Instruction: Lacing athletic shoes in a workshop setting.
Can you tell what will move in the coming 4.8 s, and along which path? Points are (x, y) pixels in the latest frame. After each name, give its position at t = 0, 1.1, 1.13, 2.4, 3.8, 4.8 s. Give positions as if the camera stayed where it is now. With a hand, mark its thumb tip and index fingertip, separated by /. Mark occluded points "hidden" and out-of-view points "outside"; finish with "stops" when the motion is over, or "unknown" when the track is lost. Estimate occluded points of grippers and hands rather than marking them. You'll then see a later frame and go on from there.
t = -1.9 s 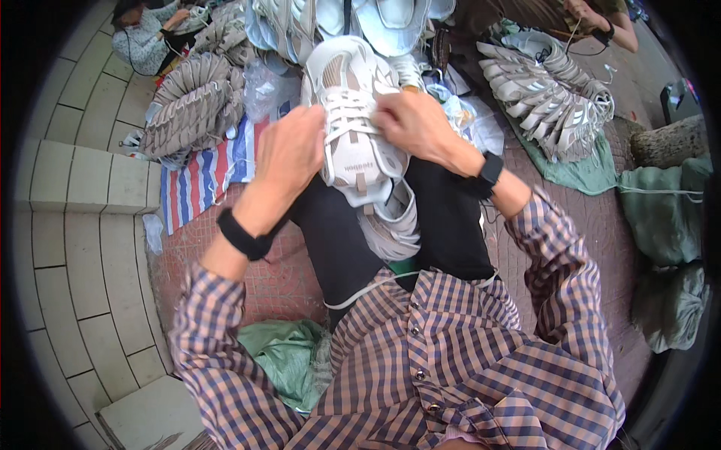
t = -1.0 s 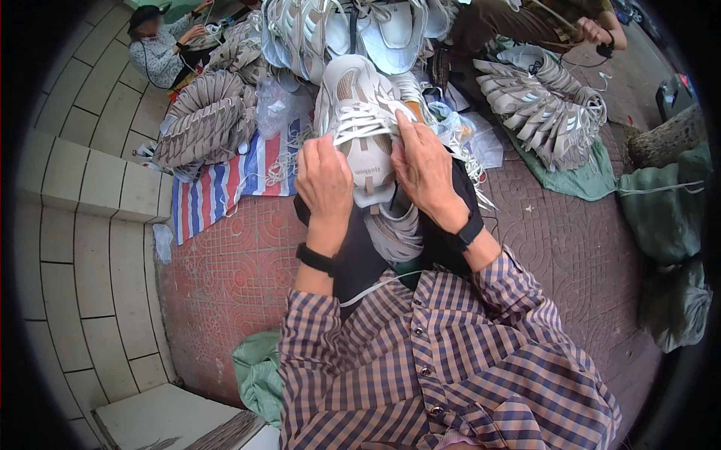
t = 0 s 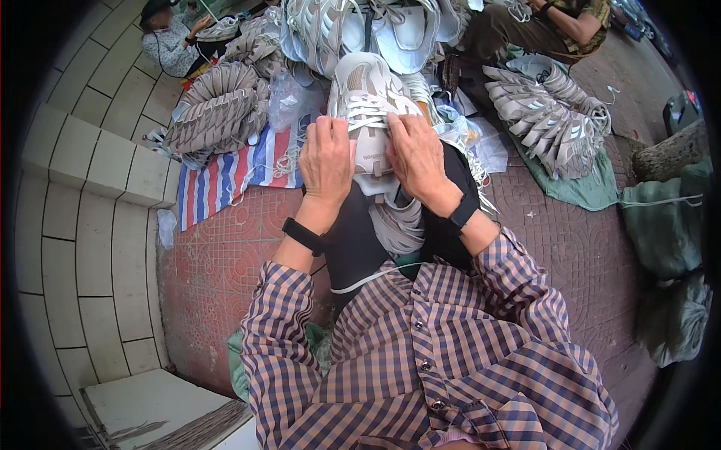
white shoelace: (367, 114) (366, 110) (371, 104) (364, 113) (336, 131) (355, 114)
left hand: (350, 143)/(341, 129) (349, 137)/(349, 134) (349, 142)/(349, 139) (381, 164)/(381, 181) (258, 204)/(242, 183) (333, 143)/(342, 134)
right hand: (394, 143)/(392, 122) (381, 137)/(381, 128) (379, 135)/(380, 127) (392, 131)/(394, 127) (339, 98)/(345, 104) (366, 121)/(371, 122)

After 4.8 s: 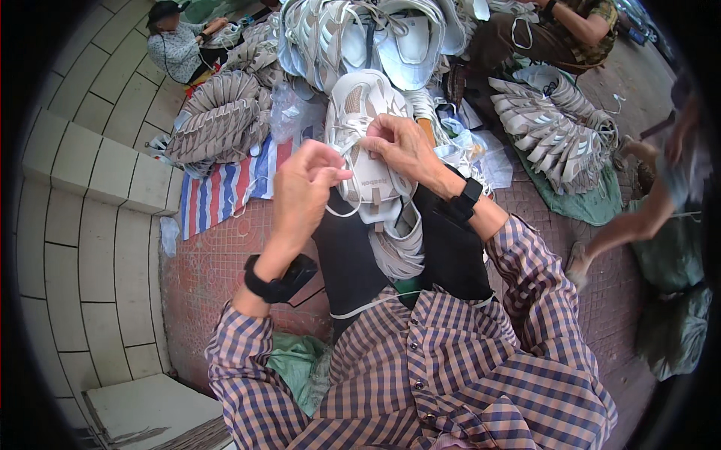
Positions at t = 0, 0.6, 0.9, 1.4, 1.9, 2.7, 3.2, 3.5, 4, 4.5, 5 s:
white shoelace: (356, 136) (372, 133) (374, 131) (377, 131) (376, 129) (379, 134) (379, 139) stops
left hand: (333, 168)/(342, 158) (360, 152)/(358, 135) (367, 147)/(352, 138) (367, 154)/(371, 141) (373, 156)/(375, 145) (377, 156)/(370, 146) (315, 252)/(316, 245) (344, 153)/(338, 145) (356, 144)/(356, 139) (328, 134)/(331, 116) (360, 166)/(366, 147)
right hand: (367, 142)/(374, 143) (373, 140)/(374, 138) (391, 143)/(392, 142) (398, 197)/(389, 162) (402, 176)/(400, 146) (395, 158)/(405, 145) (533, 169)/(536, 169) (516, 189)/(520, 188) (521, 204)/(524, 206) (615, 223)/(616, 223) (570, 250)/(571, 246)

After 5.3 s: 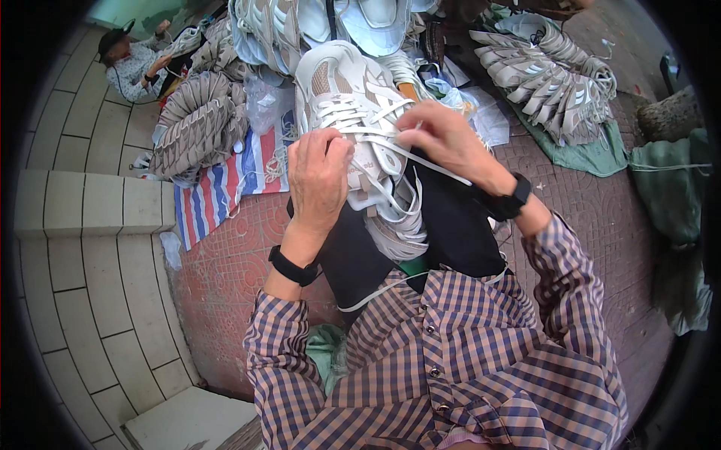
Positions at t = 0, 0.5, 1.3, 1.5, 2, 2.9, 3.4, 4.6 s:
white shoelace: (349, 120) (345, 122) (348, 121) (346, 119) (337, 114) (335, 116) (350, 119) (336, 122)
left hand: (346, 154)/(349, 145) (338, 169)/(345, 163) (278, 215)/(276, 202) (334, 158)/(330, 143) (336, 150)/(328, 146) (325, 174)/(320, 175) (346, 164)/(337, 166) (306, 203)/(302, 201)
right hand: (409, 135)/(411, 128) (407, 127)/(405, 119) (382, 155)/(392, 129) (384, 148)/(392, 122) (346, 104)/(357, 112) (363, 128)/(366, 122) (372, 151)/(381, 121) (365, 139)/(368, 138)

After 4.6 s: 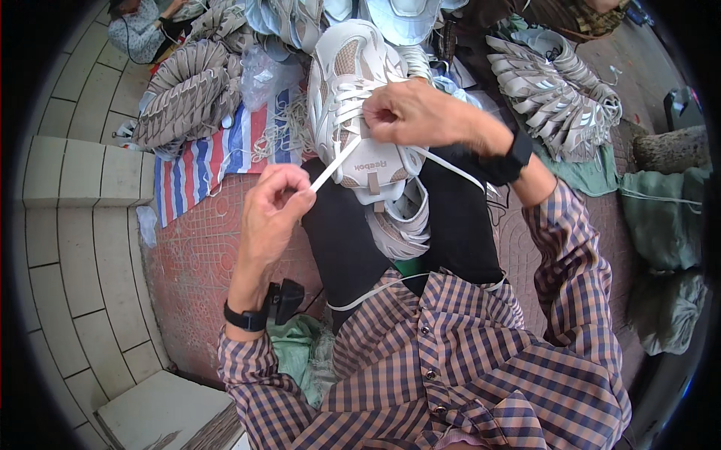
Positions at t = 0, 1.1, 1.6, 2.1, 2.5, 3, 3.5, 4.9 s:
white shoelace: (353, 108) (369, 107) (360, 111) (366, 115) (359, 107) stops
left hand: (309, 192)/(304, 190) (363, 142)/(343, 125) (321, 133)/(316, 129) (125, 235)/(122, 231) (135, 269)/(134, 259) (308, 144)/(309, 140) (320, 130)/(319, 127) (334, 140)/(336, 125)
right hand: (381, 130)/(383, 130) (411, 126)/(416, 136) (398, 151)/(411, 126) (625, 168)/(626, 148) (599, 152)/(595, 144) (407, 121)/(407, 141) (389, 122)/(394, 122) (379, 133)/(380, 126)

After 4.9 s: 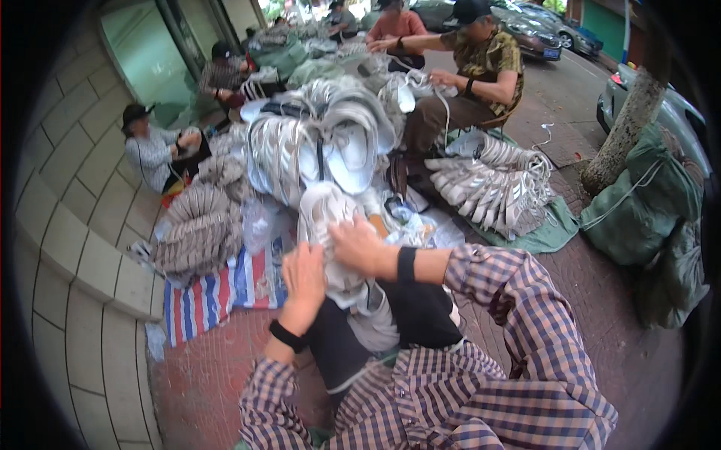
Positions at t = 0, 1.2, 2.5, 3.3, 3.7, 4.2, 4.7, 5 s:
left hand: (315, 262)/(316, 251) (353, 273)/(346, 265) (359, 315)/(358, 320) (288, 302)/(278, 289) (325, 271)/(319, 261) (317, 289)/(314, 289) (331, 259)/(326, 257) (308, 218)/(314, 204)
right hand: (345, 254)/(346, 249) (362, 283)/(351, 294) (379, 235)/(380, 231) (334, 245)/(335, 238) (358, 269)/(366, 256) (390, 297)/(389, 303) (434, 335)/(428, 338) (510, 265)/(500, 264)

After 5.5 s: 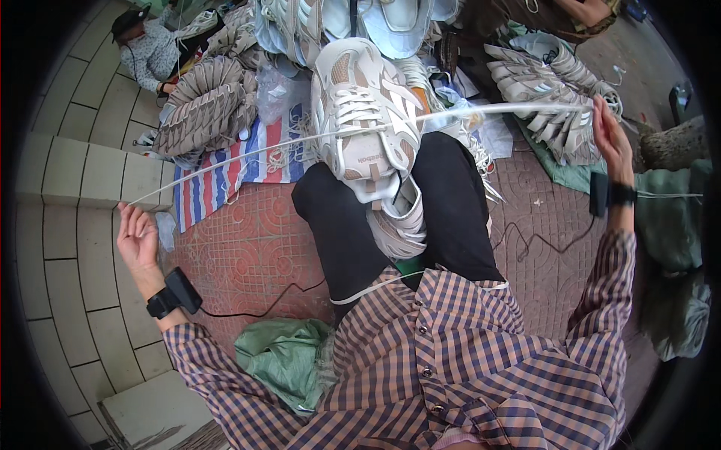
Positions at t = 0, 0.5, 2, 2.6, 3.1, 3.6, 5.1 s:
white and beige sneaker upper: (362, 118) (362, 114) (350, 116) (348, 113) (355, 119) (362, 116) (358, 114)
left hand: (121, 215)/(118, 203) (252, 189)/(261, 184) (404, 178)/(409, 175) (322, 147)/(321, 145) (350, 159)/(340, 151) (347, 165)/(347, 147) (331, 143)/(329, 134)
right hand: (603, 104)/(596, 94) (417, 147)/(413, 151) (386, 129)/(389, 119) (358, 128)/(368, 124) (386, 147)/(395, 123) (412, 164)/(399, 150) (484, 254)/(486, 249)

